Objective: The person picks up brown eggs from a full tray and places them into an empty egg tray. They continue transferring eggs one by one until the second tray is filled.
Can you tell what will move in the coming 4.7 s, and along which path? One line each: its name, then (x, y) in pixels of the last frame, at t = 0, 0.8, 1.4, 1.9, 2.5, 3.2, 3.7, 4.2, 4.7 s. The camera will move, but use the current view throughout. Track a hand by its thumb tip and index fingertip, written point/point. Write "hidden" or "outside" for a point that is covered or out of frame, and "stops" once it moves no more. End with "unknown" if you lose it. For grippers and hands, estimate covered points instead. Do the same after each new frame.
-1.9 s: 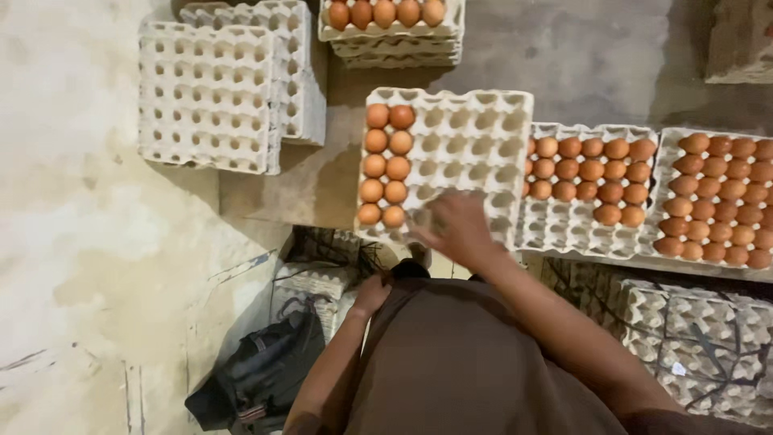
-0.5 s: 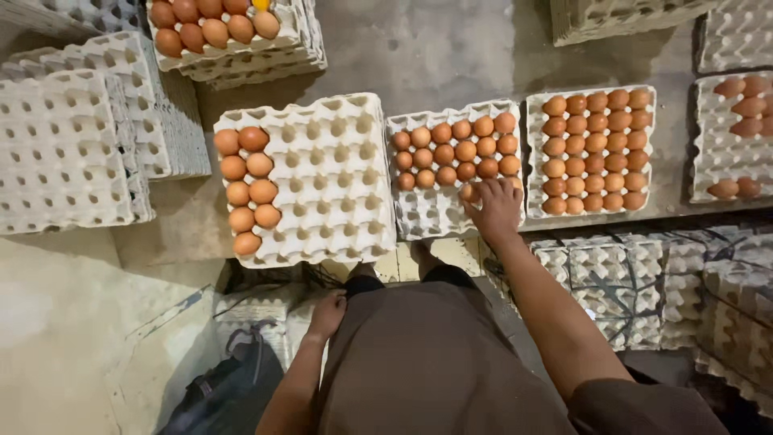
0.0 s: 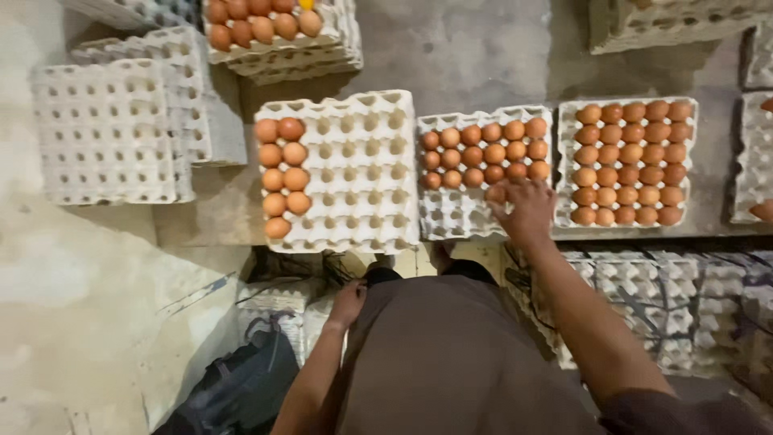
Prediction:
brown egg: (297, 203) (292, 205) (331, 214) (482, 202) (472, 198) (462, 201) stops
brown egg: (295, 179) (295, 179) (295, 179) (295, 179) (295, 179) (291, 180) (287, 198) (471, 196) (452, 199)
left hand: (366, 289)/(365, 285) (313, 299)/(314, 295) (310, 292)/(311, 305) (342, 287)/(340, 283) (349, 294)/(351, 288) (325, 287)/(325, 282) (311, 294)/(314, 292) (332, 291)/(337, 289) (342, 296)/(346, 290)
right hand: (491, 202)/(503, 186) (292, 219)/(295, 195) (333, 224)/(341, 190) (477, 212)/(485, 191) (470, 207)/(471, 191) (307, 203)/(294, 183) (286, 218)/(285, 186) (457, 204)/(477, 195) (448, 208)/(452, 192)

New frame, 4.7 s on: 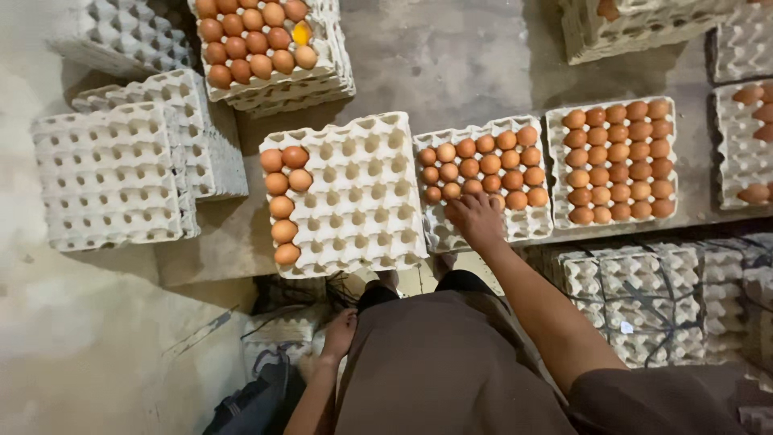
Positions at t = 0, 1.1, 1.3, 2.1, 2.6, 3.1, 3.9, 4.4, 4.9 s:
brown egg: (300, 180) (295, 181) (295, 184) (439, 216) stops
brown egg: (295, 156) (295, 156) (295, 156) (295, 156) (295, 156) (295, 156) (293, 154) (523, 205) (533, 215)
left hand: (353, 317)/(357, 310) (312, 326)/(315, 323) (312, 330)/(314, 322) (341, 317)/(346, 311) (348, 319)/(353, 312) (330, 321)/(335, 314) (311, 323)/(316, 318) (340, 303)/(334, 303) (368, 302)/(359, 296)
right hand: (451, 219)/(453, 203) (295, 194)/(300, 174) (292, 197)/(305, 178) (434, 230)/(440, 208) (436, 231)/(434, 209) (353, 173)/(345, 144) (287, 164)/(297, 148) (516, 212)/(529, 199) (527, 222)/(541, 210)

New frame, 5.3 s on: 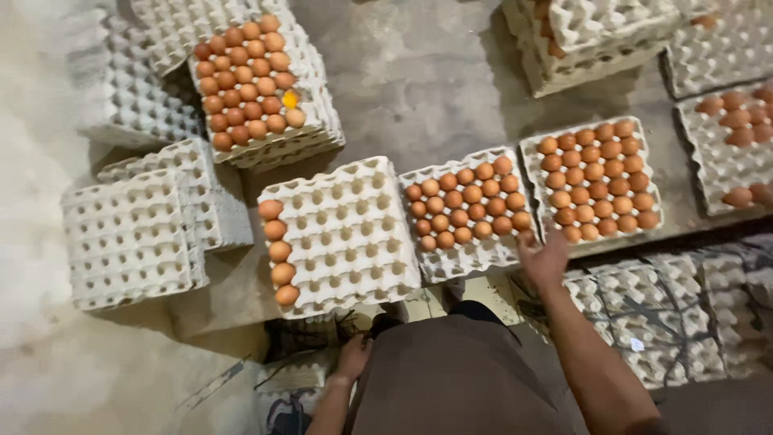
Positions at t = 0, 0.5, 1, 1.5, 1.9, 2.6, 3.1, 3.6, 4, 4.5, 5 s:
brown egg: (269, 208) (269, 208) (271, 210) (360, 203) (512, 238) (504, 240) stops
brown egg: (274, 230) (274, 230) (274, 230) (274, 230) (274, 230) (274, 230) (274, 230) (274, 230) (269, 230) (457, 229) (486, 248)
left hand: (373, 337)/(363, 333) (341, 350)/(346, 348) (314, 372)/(319, 369) (316, 354)/(320, 351) (347, 340)/(348, 343) (366, 337)/(364, 336) (336, 353)/(340, 348) (307, 379)/(308, 374) (312, 379)/(315, 370) (323, 369)/(322, 364) (348, 364)/(343, 353)
right hand: (523, 234)/(544, 217) (300, 215)/(291, 197) (273, 214)/(262, 205) (363, 210)/(365, 191) (506, 242)/(524, 233) (495, 248)/(511, 230) (428, 227)/(431, 214) (286, 232)/(270, 231) (274, 232)/(261, 222) (457, 236)/(461, 228) (477, 257)/(494, 251)

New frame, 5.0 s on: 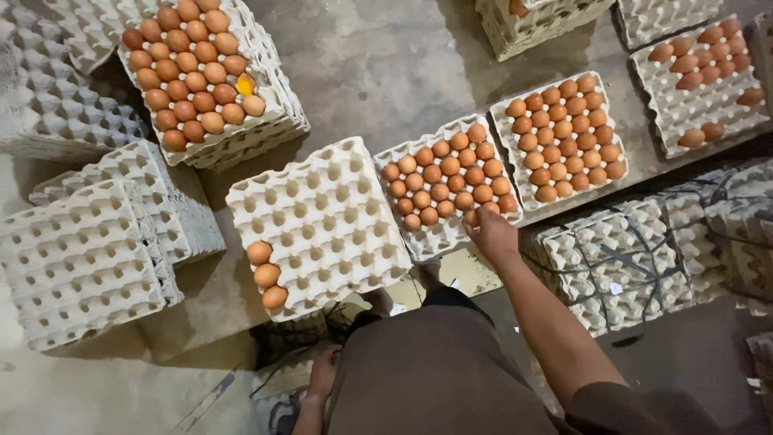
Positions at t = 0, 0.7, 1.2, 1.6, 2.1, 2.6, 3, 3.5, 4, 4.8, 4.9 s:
brown egg: (258, 253) (258, 253) (254, 254) (253, 255) (427, 210) (455, 225) (449, 226) stops
brown egg: (267, 274) (267, 274) (267, 274) (267, 274) (267, 274) (267, 274) (267, 274) (267, 274) (264, 273) (441, 219) (437, 226)
left hand: (350, 355)/(343, 344) (339, 349)/(340, 342) (311, 369)/(314, 362) (310, 367)/(307, 356) (329, 352)/(330, 347) (348, 351)/(344, 342) (343, 351)/(345, 344) (326, 357)/(331, 361) (310, 368)/(312, 361) (312, 343)/(320, 348) (322, 342)/(317, 338)
right hand: (465, 228)/(481, 219) (415, 201)/(415, 187) (250, 259)/(248, 254) (248, 263)/(247, 256) (426, 218)/(424, 196) (448, 238)/(456, 219) (446, 236)/(444, 213) (302, 256)/(279, 243) (277, 266)/(262, 276) (435, 227)/(445, 211) (432, 236)/(435, 216)

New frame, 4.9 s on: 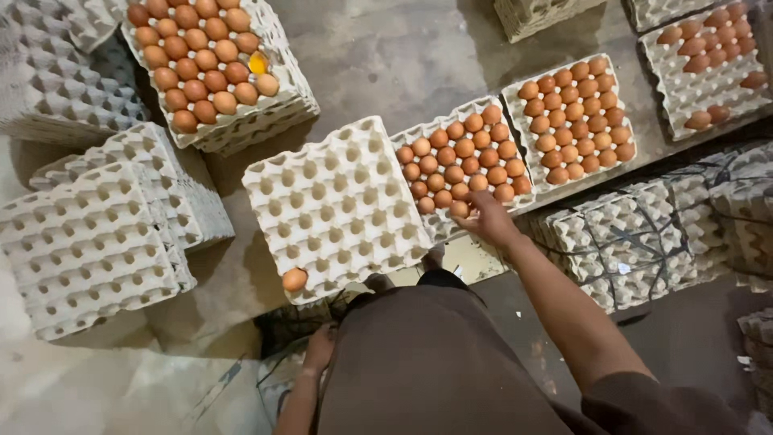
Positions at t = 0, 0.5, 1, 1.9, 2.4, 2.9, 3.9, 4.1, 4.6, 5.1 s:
brown egg: (295, 279) (295, 279) (295, 279) (327, 247) (439, 220) (429, 221) hidden hidden hidden hidden
pulp egg tray: (337, 210) (337, 210) (337, 210) (337, 210) (337, 210) (337, 210) (338, 210) (340, 211) (478, 162) (469, 157)
left hand: (341, 327)/(334, 325) (354, 334)/(353, 328) (343, 337)/(346, 331) (322, 344)/(318, 356) (349, 335)/(340, 327) (352, 328)/(355, 323) (270, 252)/(268, 250) (280, 252)/(274, 253) (436, 222)/(402, 194) (440, 203)/(419, 192)
right hand: (454, 219)/(457, 199) (446, 225)/(442, 206) (369, 232)/(359, 204) (329, 252)/(319, 236) (437, 231)/(441, 213) (429, 231)/(428, 213) (388, 200)/(406, 179) (396, 201)/(408, 179) (549, 163)/(565, 143) (521, 146)/(531, 130)

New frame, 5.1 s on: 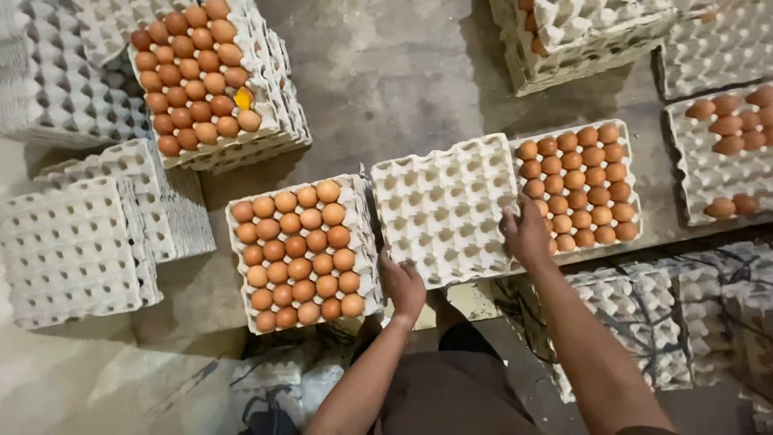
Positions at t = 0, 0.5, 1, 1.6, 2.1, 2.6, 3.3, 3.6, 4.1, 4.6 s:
small brush with purple handle: hidden hidden hidden (205, 283) (267, 257) (269, 245) (301, 214) (308, 308) (301, 189) (311, 254)
left hand: (400, 261)/(383, 245) (414, 263)/(385, 244) (423, 265)/(387, 245) (326, 376)/(326, 375) (304, 394)/(308, 392) (302, 396)/(305, 389) (299, 362)/(304, 357) (308, 326)/(311, 321) (296, 317)/(303, 308) (248, 315)/(265, 308)
right hand: (502, 210)/(517, 194) (498, 212)/(512, 191) (500, 214)/(517, 186) (267, 286)/(263, 276) (267, 270)/(272, 270) (271, 251)/(276, 246) (325, 221)/(319, 205) (333, 311)/(328, 300) (321, 199)/(317, 188) (323, 250)/(327, 238)

